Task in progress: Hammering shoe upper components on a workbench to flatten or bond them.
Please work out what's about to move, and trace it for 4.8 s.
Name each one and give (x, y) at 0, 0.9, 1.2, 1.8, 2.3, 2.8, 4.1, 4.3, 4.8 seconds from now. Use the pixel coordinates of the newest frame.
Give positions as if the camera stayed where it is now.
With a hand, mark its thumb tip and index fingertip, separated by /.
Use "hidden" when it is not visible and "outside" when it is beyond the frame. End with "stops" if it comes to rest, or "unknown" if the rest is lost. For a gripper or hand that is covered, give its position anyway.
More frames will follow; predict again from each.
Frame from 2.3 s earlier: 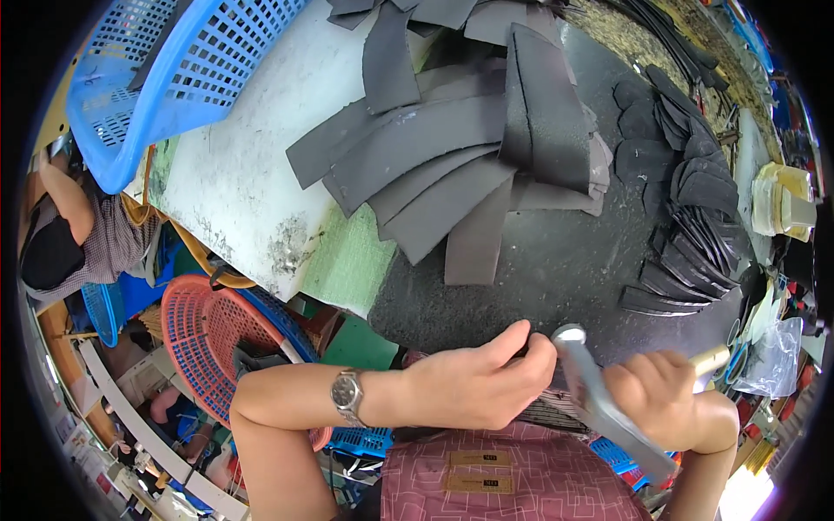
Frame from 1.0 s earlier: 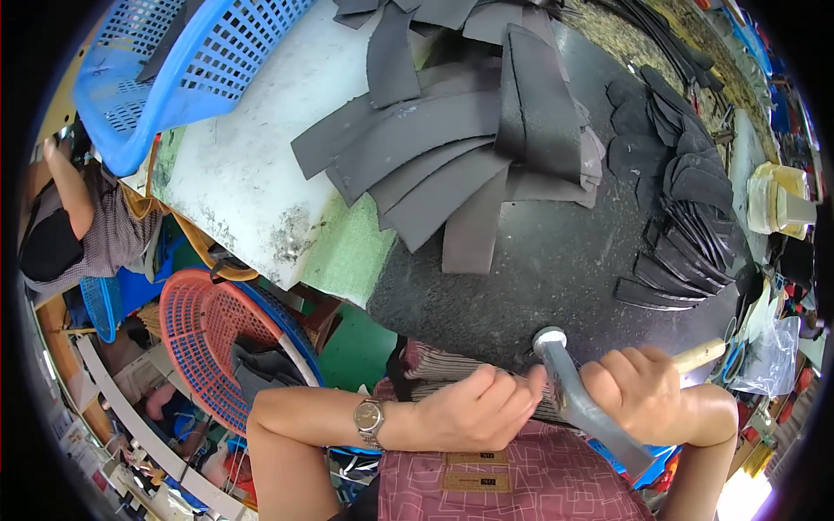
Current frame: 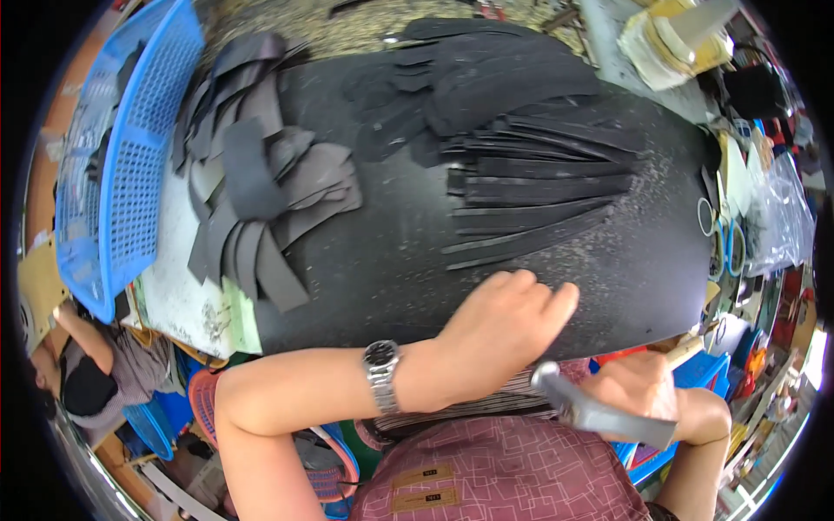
metal hammer with wooden handle: (599, 412) (606, 370) (584, 379) (542, 389) (505, 403) (475, 405) (634, 324) (625, 320) (653, 338)
black leather strip: (573, 336) (531, 347) (515, 349) (484, 349) (487, 344) (462, 344) (539, 243) stops
black leather strip: hidden hidden hidden hidden hidden hidden hidden (561, 56) (515, 341)
left hand: (540, 336)/(570, 296) (498, 353)/(521, 330) (474, 369)/(493, 337) (434, 384)/(441, 355) (398, 385)/(408, 361) (375, 383)/(384, 361) (527, 226)/(526, 213) (554, 78)/(538, 58) (493, 351)/(490, 332)
right hand: (587, 404)/(585, 390) (595, 363)/(601, 340) (585, 370)/(585, 348) (553, 381)/(542, 353) (518, 389)/(502, 365) (482, 391)/(468, 371) (592, 338)/(614, 325) (587, 324)/(608, 312) (620, 342)/(632, 326)

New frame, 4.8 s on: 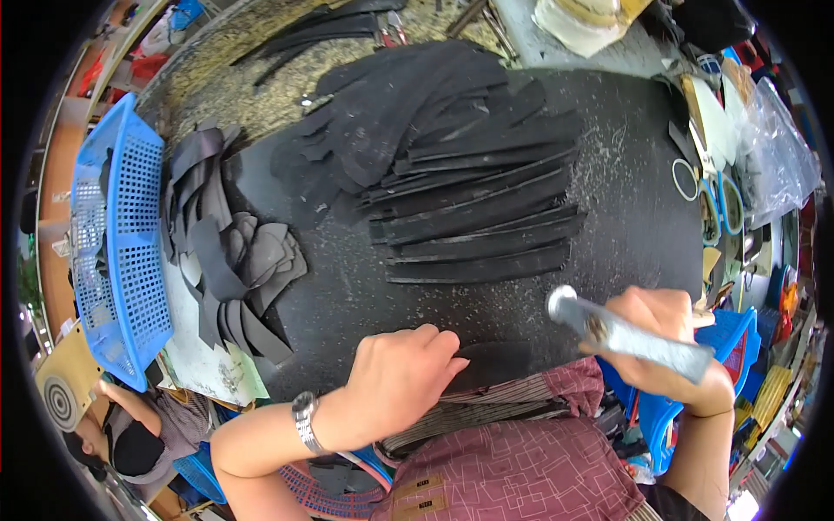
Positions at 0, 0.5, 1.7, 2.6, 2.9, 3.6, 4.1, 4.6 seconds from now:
metal hammer with wooden handle: (628, 339) (577, 417) (557, 403) (477, 405) (449, 408) (429, 408) stops
black leather strip: (480, 361) (521, 368) (483, 372) (411, 382) (393, 384) (389, 386) (386, 388) (399, 386)
left hand: (459, 373)/(453, 355) (497, 377)/(519, 359) (446, 392)/(458, 361) (383, 396)/(390, 373) (376, 394)/(376, 376) (381, 403)/(372, 381) (378, 394)/(370, 379) (391, 403)/(380, 383)
right hand: (592, 347)/(599, 330) (581, 408)/(582, 387) (564, 392)/(553, 372) (485, 392)/(464, 373) (461, 393)/(436, 377) (441, 395)/(411, 375) (450, 395)/(418, 377) (440, 395)/(410, 381)

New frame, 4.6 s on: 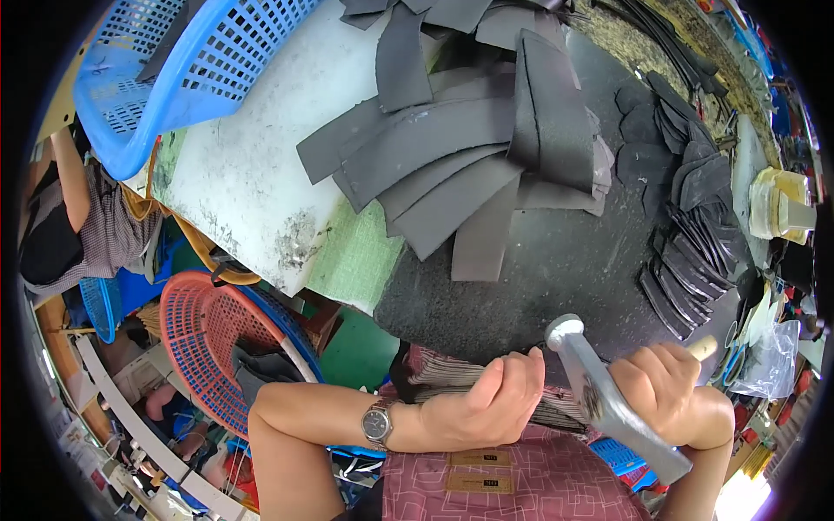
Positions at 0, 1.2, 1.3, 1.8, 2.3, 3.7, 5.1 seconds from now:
metal hammer with wooden handle: (612, 404) (584, 407) (625, 377) (597, 446) (653, 420) (619, 424) (567, 407)
black leather strip: (550, 369) (527, 369) (559, 360) (635, 378) (560, 351) (569, 371) (504, 372)
left hand: (520, 381)/(522, 356) (530, 394)/(528, 375) (543, 385)/(544, 363) (647, 376)/(660, 345) (600, 379)/(625, 367) (534, 380)/(563, 355) (483, 386)/(497, 370)
right hand: (604, 393)/(607, 374) (594, 400)/(597, 381) (607, 382)/(612, 361) (591, 445)/(598, 432) (640, 418)/(655, 406) (616, 413)/(628, 392) (560, 384)/(577, 366)

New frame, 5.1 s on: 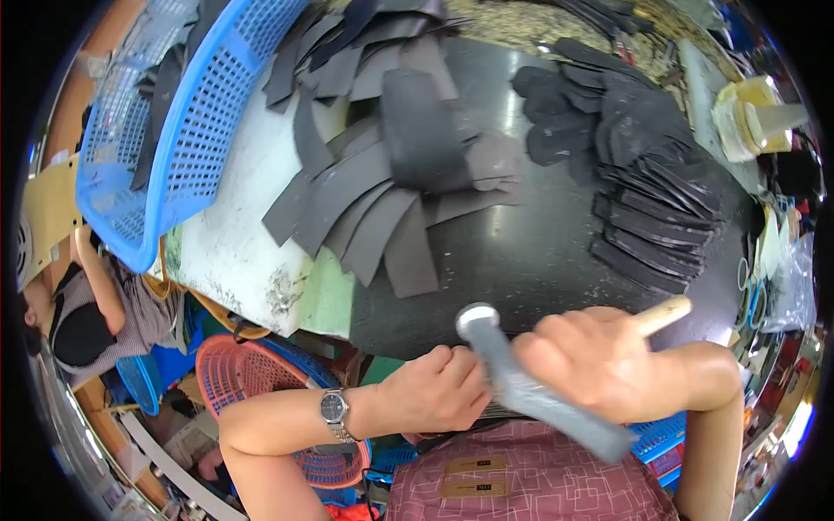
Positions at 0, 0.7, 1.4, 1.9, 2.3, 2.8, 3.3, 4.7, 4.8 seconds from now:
metal hammer with wooden handle: (541, 395) (674, 358) (649, 411) (672, 400) (663, 395) (656, 391) (623, 395) (583, 390) (584, 386)
black leather strip: (493, 371) (633, 284) stops
black leather strip: hidden (667, 76) (621, 355) (624, 363) (617, 361) (601, 360) (578, 356) (563, 344) (565, 344)
left hand: (470, 387)/(478, 370) (660, 87)/(641, 63) (606, 354)/(634, 337) (598, 368)/(616, 351) (588, 371)/(609, 345) (562, 367)/(587, 341) (534, 370)/(553, 341) (504, 373)/(509, 352) (510, 373)/(512, 351)
right hand: (532, 372)/(539, 352) (660, 352)/(669, 338) (644, 401)/(652, 388) (664, 391)/(674, 371) (659, 387)/(667, 369) (650, 385)/(657, 366) (633, 385)/(636, 364) (598, 379)/(586, 350) (596, 379)/(582, 351)

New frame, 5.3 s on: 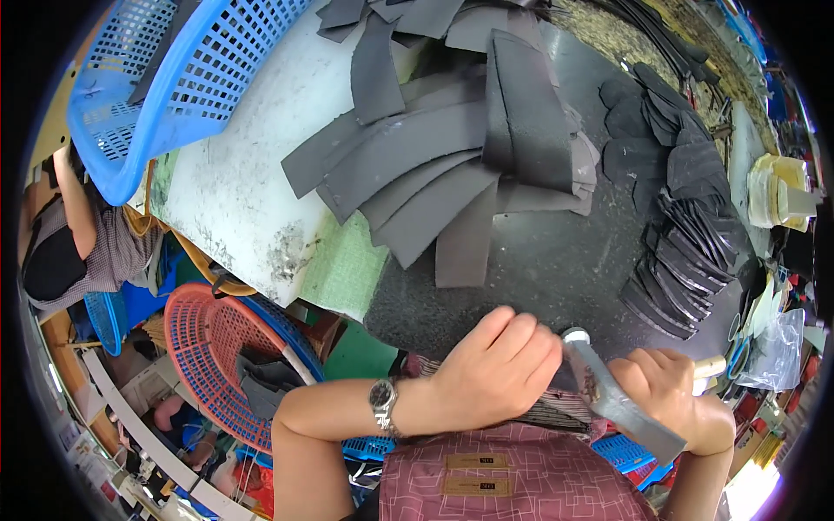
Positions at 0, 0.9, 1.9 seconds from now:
metal hammer with wooden handle: (619, 404) (597, 408) (592, 410)
black leather strip: (563, 371) (553, 361) (523, 362)
left hand: (531, 362)/(545, 341) (523, 372)/(533, 343) (507, 398)/(532, 367)
right hand: (610, 400)/(613, 376) (610, 397)/(613, 372) (590, 395)/(587, 366)

